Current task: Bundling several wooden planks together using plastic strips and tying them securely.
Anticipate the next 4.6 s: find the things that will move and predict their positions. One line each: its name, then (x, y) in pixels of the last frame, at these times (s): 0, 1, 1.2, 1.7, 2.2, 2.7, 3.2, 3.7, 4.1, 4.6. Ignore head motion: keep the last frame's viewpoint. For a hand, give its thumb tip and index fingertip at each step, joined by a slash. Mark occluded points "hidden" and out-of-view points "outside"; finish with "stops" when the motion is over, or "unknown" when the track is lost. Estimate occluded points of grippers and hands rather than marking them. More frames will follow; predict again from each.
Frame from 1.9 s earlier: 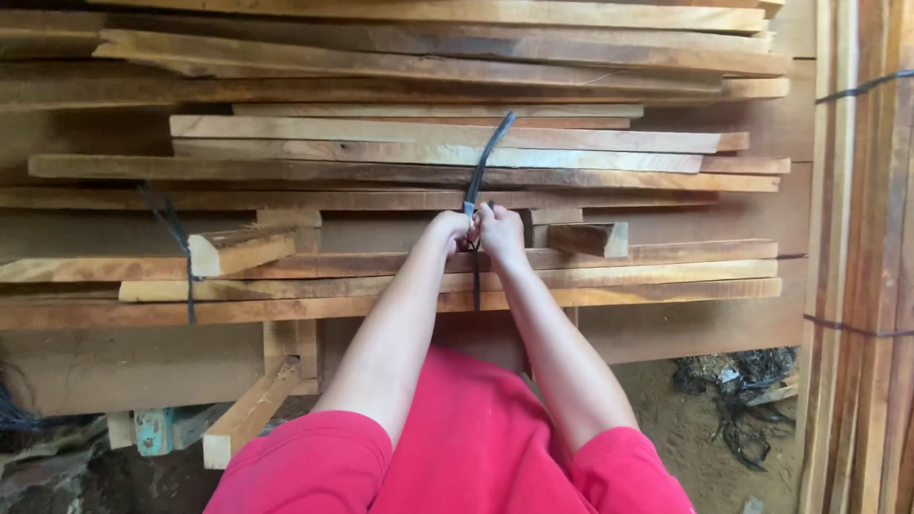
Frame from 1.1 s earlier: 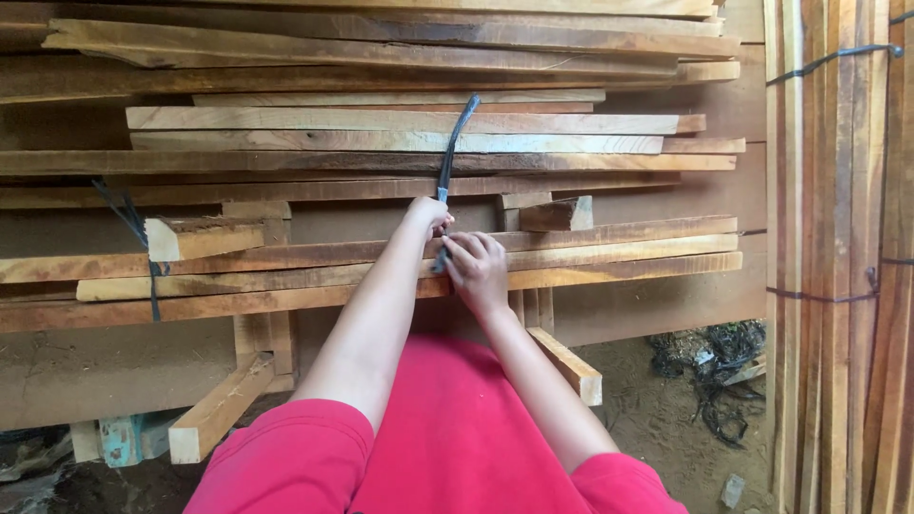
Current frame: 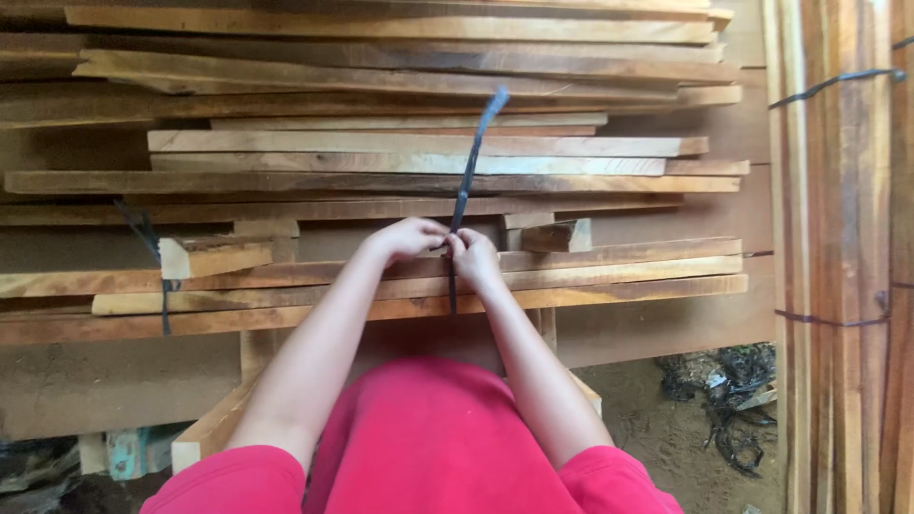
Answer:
dark plastic tying strip: (456, 224) (456, 238) (455, 239) (455, 248) (450, 241) (450, 239) (449, 243) stops
left hand: (445, 243)/(447, 239) (448, 248)/(448, 247) (446, 251)/(447, 249) (445, 247)/(448, 246) (449, 250)/(447, 239) (455, 241)/(451, 239) (446, 224)/(442, 227) (456, 220)/(450, 223) (458, 216)/(453, 222) (461, 227)/(458, 238)
right hand: (450, 239)/(447, 240) (447, 252)/(446, 246) (455, 252)/(449, 245) (434, 259)/(455, 261) (454, 250)/(454, 245) (455, 247)/(455, 245) (445, 265)/(454, 268) (437, 259)/(455, 275) (448, 265)/(455, 268) (449, 256)/(443, 263)

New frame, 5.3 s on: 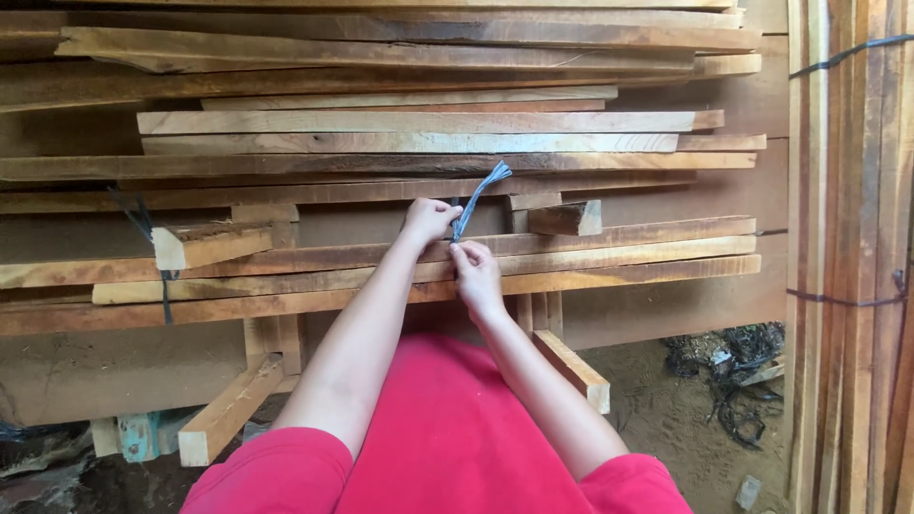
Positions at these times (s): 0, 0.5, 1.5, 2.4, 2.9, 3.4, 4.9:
bundle of wooden planks: (377, 278) (377, 278) (377, 278) (377, 278) (377, 278) (338, 270) (343, 317)
left hand: (462, 212)/(457, 220) (457, 217)/(454, 225) (450, 212)/(452, 219) (360, 246)/(344, 243) (356, 249)/(341, 244) (354, 245)/(341, 239) (345, 346)/(344, 300)
right hand: (456, 248)/(450, 250) (464, 243)/(452, 249) (462, 248)/(459, 264) (445, 254)/(462, 233) (441, 253)/(456, 233) (405, 258)/(416, 217) (392, 357)/(391, 311)

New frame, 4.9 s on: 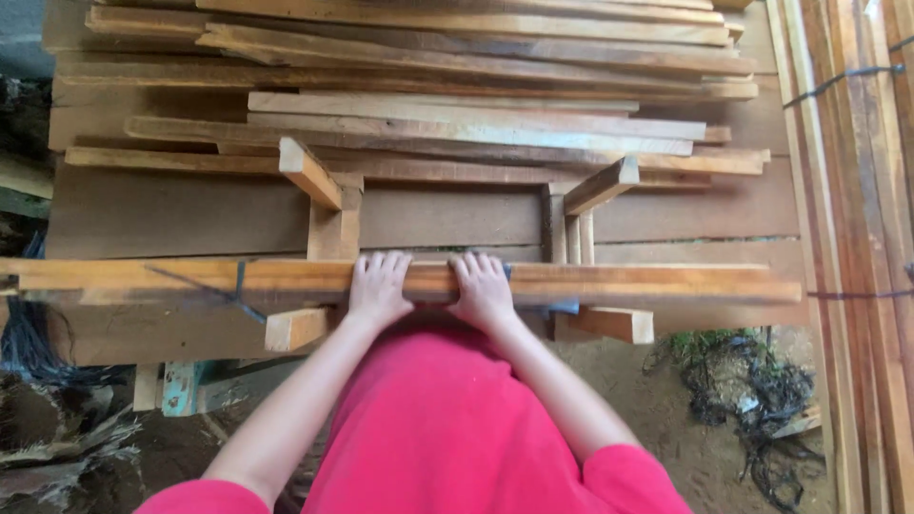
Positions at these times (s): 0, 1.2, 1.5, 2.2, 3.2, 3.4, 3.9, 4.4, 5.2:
bundle of wooden planks: (400, 281) (398, 283) (398, 282) (406, 294) (407, 258) (403, 253) stops
left hand: (403, 303)/(407, 258) (404, 306)/(407, 253) (408, 298)/(413, 320) (395, 271)/(411, 280) (396, 235)/(391, 275) (396, 221)/(392, 263) (385, 204)/(395, 245) (387, 211)/(394, 246) (391, 250)/(390, 269)
right hand: (451, 307)/(454, 261) (437, 303)/(452, 261) (428, 282)/(455, 272) (429, 266)/(445, 265) (439, 253)/(444, 222) (438, 239)/(447, 221) (462, 268)/(446, 203) (468, 268)/(457, 200) (472, 266)/(473, 203)

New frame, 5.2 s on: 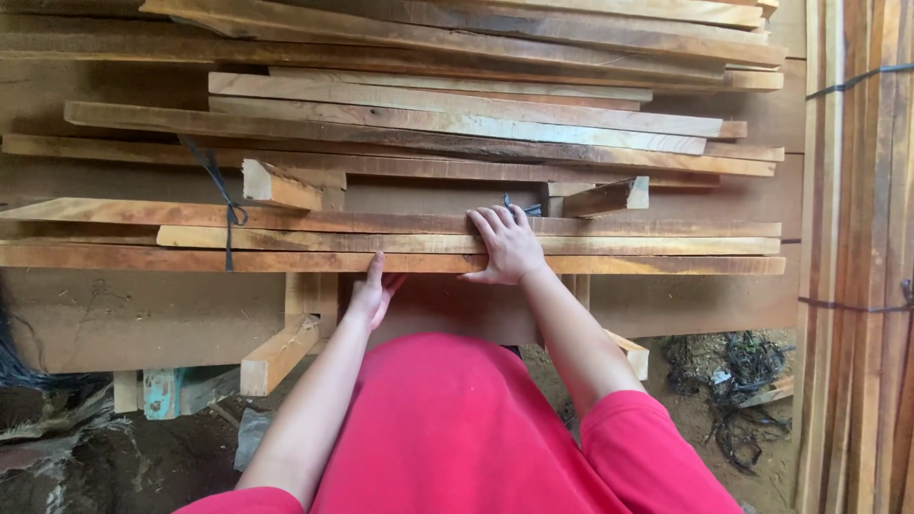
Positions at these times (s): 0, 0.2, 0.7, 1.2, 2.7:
bundle of wooden planks: (388, 244) (385, 243) (392, 246) (398, 240) (470, 349)
left hand: (380, 255)/(378, 267) (382, 245)/(382, 258) (382, 248)/(395, 247) (385, 250)/(395, 243) (447, 351)/(451, 316)
right hand: (467, 280)/(470, 211) (465, 279)/(467, 207) (476, 238)/(492, 212) (478, 231)/(486, 219) (664, 461)/(671, 365)

